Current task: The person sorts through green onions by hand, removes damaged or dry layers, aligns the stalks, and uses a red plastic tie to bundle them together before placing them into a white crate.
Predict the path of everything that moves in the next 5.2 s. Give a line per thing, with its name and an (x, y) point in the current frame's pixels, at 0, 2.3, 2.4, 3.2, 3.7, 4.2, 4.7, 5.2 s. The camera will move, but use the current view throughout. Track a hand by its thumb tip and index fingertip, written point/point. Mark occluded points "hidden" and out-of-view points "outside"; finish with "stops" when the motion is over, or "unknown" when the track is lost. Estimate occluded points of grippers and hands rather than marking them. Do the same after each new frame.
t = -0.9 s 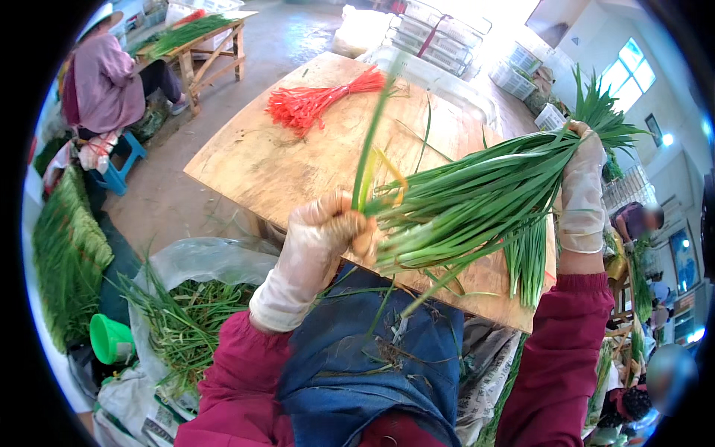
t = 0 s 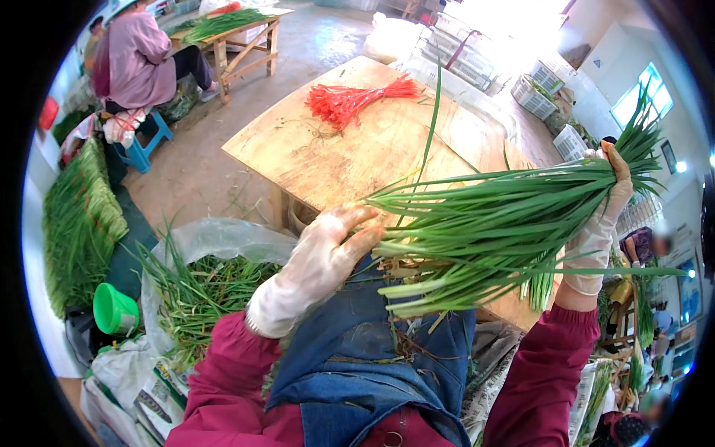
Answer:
large bunch of green onions: (514, 221) (508, 260) (509, 260) (510, 240) (505, 248) (501, 248) (494, 254) (499, 259)
left hand: (373, 239)/(375, 219) (371, 258)/(368, 254) (368, 252)/(365, 252) (219, 253)/(221, 244) (396, 271)/(386, 264) (356, 263)/(357, 263) (394, 274)/(399, 259) (242, 295)/(237, 297)
right hand: (610, 150)/(601, 143) (627, 196)/(619, 182) (627, 196)/(619, 182) (602, 178)/(597, 182) (612, 200)/(605, 192) (610, 199)/(604, 195) (599, 195)/(592, 193) (600, 207)/(597, 196)

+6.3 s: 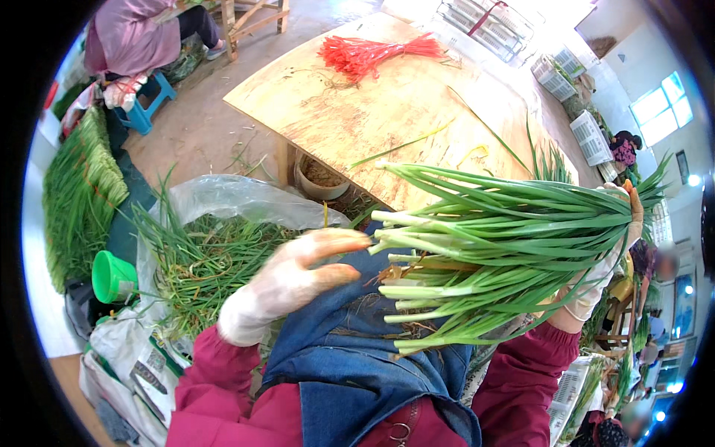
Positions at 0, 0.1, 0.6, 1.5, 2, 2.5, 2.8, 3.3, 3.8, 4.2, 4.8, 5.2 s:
large bunch of green onions: (514, 237) (499, 238) (490, 234) (499, 249) (492, 243) (463, 217) (456, 211) (439, 194) (436, 200) (434, 199) (430, 202) (427, 198)
left hand: (342, 280)/(346, 241) (374, 272)/(394, 245) (395, 278)/(406, 247) (395, 298)/(419, 256) (426, 296)/(435, 263) (346, 233)/(355, 240) (269, 243)/(273, 255) (358, 223)/(378, 231) (227, 231)/(242, 246) (251, 268)/(244, 240) (432, 283)/(441, 281) (187, 276)/(182, 268)
right hand: (625, 191)/(621, 182) (626, 193)/(621, 182) (609, 189)/(605, 178) (619, 192)/(614, 195) (615, 188)/(610, 180) (549, 171)/(544, 172) (535, 177)/(531, 173) (528, 182)/(520, 180) (517, 190)/(514, 189) (523, 187)/(520, 188) (525, 184)/(524, 188) (522, 180)/(520, 186)

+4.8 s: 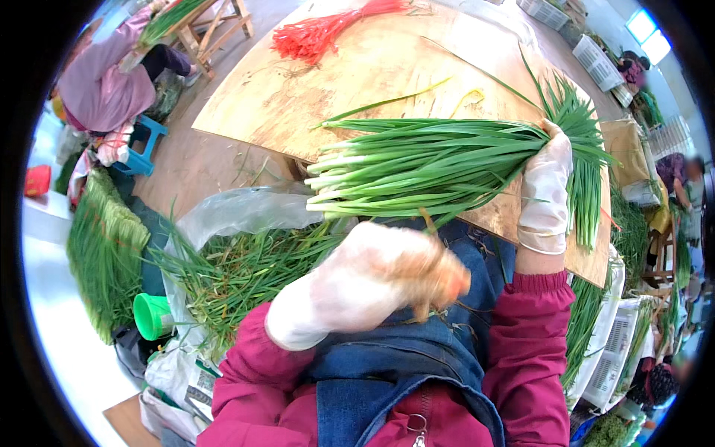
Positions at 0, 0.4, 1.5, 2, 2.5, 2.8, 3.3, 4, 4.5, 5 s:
large bunch of green onions: (441, 162) (439, 159) (445, 165) (442, 167) (440, 168) (430, 169) (404, 163) (424, 155) (415, 160) (427, 159)
left hand: (428, 276)/(442, 270) (208, 298)/(204, 290) (369, 237)/(374, 230) (215, 279)/(214, 280) (370, 234)/(382, 227) (393, 220)/(403, 225) (418, 254)/(417, 249) (379, 281)/(397, 241) (409, 245)/(408, 239) (205, 308)/(206, 303)
right hand: (543, 122)/(544, 127) (539, 117)/(539, 125) (546, 117)/(547, 125) (539, 119)/(538, 127) (538, 127)/(538, 132) (536, 135)/(530, 137) (516, 132)/(510, 134) (529, 132)/(522, 133) (527, 132)/(523, 134) (533, 129)/(532, 135)

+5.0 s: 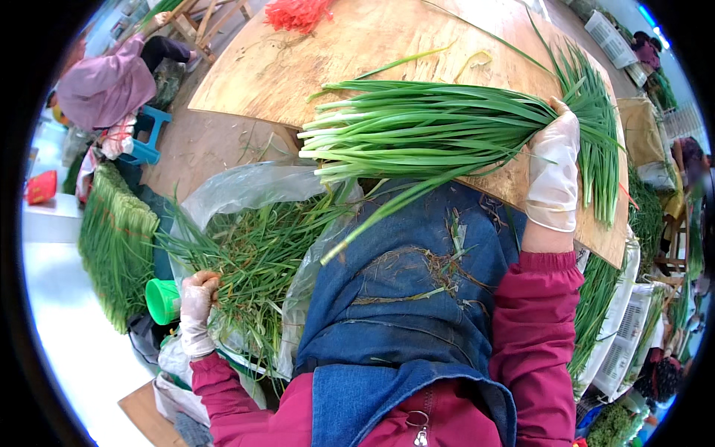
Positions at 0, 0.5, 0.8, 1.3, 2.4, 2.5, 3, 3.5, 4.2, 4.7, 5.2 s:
large bunch of green onions: (438, 127) (446, 125) (451, 129) (450, 130) (570, 255) (574, 258) (567, 258) (585, 263) (580, 261) (587, 214) (527, 124)
long green leaf with a dry tip: (492, 35) (492, 35) (492, 35) (492, 35) (492, 35) (492, 35) (492, 35) (489, 42) (495, 57) hidden hidden
left hand: (213, 285)/(215, 281) (370, 275)/(359, 231) (285, 283)/(291, 286) (347, 194)/(347, 167) (518, 168)/(523, 138) (509, 143)/(510, 117) (230, 192)/(224, 187) (522, 81)/(518, 47) (506, 81)/(490, 48) (339, 254)/(335, 216) (399, 214)/(447, 173)
right hand: (549, 98)/(548, 104) (557, 98)/(554, 102) (557, 101)/(555, 104) (554, 100)/(549, 101) (681, 211)/(675, 201) (679, 213)/(673, 203) (672, 221)/(666, 211) (666, 250)/(663, 242) (659, 244)/(658, 230) (687, 155)/(679, 148) unknown

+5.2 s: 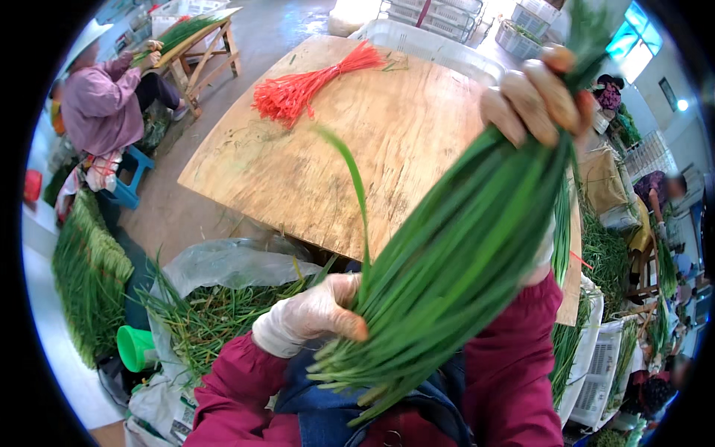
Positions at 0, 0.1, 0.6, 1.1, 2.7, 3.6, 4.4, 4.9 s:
large bunch of green onions: (464, 246) (420, 221) (393, 210) stops
small handful of green onions: hidden hidden hidden hidden (422, 275) (427, 277) (432, 264) (430, 253)
left hand: (358, 325)/(398, 278) (376, 303)/(388, 264) (291, 242)/(285, 222) (391, 337)/(397, 319) (410, 323)/(415, 337) (395, 333)/(393, 339) (363, 319)/(351, 295) (409, 337)/(423, 321)
right hand: (584, 95)/(554, 60) (513, 75)/(478, 62) (483, 237)/(472, 244) (417, 295)/(409, 293) (422, 298)/(406, 295) (414, 308)/(412, 306) (423, 285)/(412, 286) (428, 293)/(419, 284)

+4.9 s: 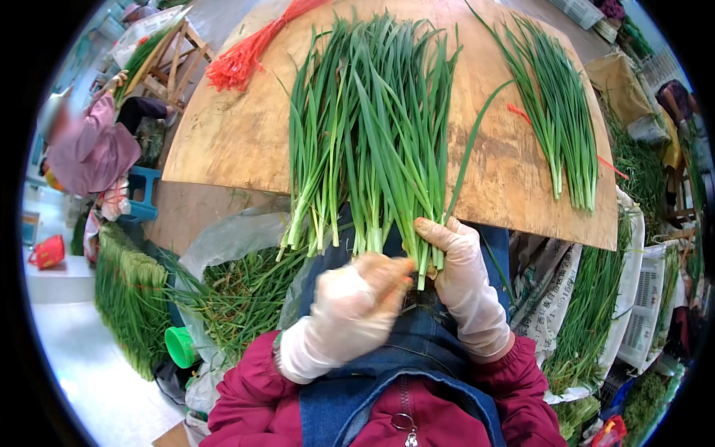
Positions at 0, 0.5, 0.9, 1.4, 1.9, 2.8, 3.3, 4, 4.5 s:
small handful of green onions: (418, 173) (428, 173) (441, 156) (448, 173) (449, 171) (453, 179) (446, 159) (455, 171) (453, 166)
left hand: (400, 279)/(412, 258) (394, 245)/(390, 226) (426, 259)/(425, 230) (335, 254)/(339, 239) (432, 283)/(426, 260) (365, 302)/(364, 297) (340, 287)/(335, 285) (361, 254)/(359, 237) (355, 254)/(359, 237)
right hand: (423, 222)/(414, 212) (438, 238)/(416, 234) (444, 234)/(418, 233) (458, 230)/(414, 235) (449, 231)/(417, 236) (432, 243)/(425, 232) (413, 223)/(412, 225) (438, 248)/(418, 238) (430, 249)/(420, 235)

